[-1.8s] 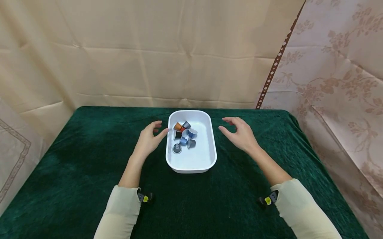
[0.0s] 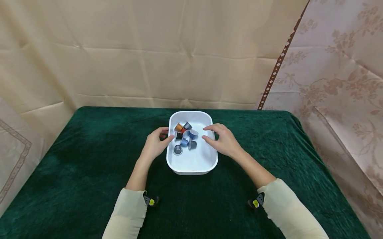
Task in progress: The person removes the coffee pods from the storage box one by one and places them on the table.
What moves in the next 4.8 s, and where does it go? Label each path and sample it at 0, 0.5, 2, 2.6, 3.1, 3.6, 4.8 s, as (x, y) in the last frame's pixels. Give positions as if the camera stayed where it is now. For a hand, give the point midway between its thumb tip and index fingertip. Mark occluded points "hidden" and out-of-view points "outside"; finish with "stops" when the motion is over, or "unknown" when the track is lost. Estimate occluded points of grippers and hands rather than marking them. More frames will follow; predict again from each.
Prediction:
right hand: (204, 134) (196, 138) (189, 144) stops

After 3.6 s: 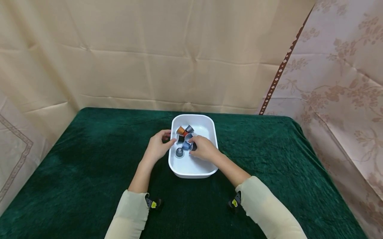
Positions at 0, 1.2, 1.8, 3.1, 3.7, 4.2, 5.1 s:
dark gray coffee pod: (194, 147) (195, 146) (198, 143) (211, 136) (218, 134) (223, 134) (226, 137)
right hand: (189, 148) (190, 147) (193, 145) (206, 136) (213, 134) (218, 135) (221, 137)

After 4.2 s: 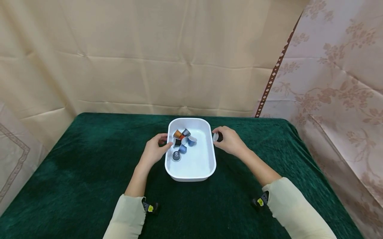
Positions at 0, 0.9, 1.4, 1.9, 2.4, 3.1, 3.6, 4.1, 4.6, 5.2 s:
right hand: (214, 137) (217, 140) (217, 141) (217, 142) (216, 141) (215, 141) (218, 136) (217, 133) (212, 133) (205, 134)

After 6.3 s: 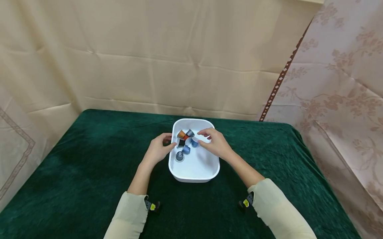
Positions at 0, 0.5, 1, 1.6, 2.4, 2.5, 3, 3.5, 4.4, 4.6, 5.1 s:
blue coffee pod: (195, 142) (195, 142) (195, 142) (196, 140) (195, 140) (195, 140) (195, 140) (196, 139) (201, 137) (202, 137) (204, 136)

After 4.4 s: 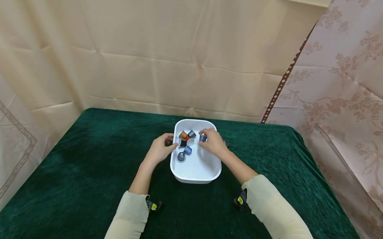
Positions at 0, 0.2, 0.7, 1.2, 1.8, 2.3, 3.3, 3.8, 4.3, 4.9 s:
blue coffee pod: (203, 138) (204, 138) (206, 137) (209, 136) (213, 135) (216, 134) (225, 136) (229, 136) (233, 137) (235, 139)
right hand: (200, 138) (200, 138) (203, 137) (206, 136) (210, 135) (212, 134) (222, 135) (226, 136) (229, 136) (231, 138)

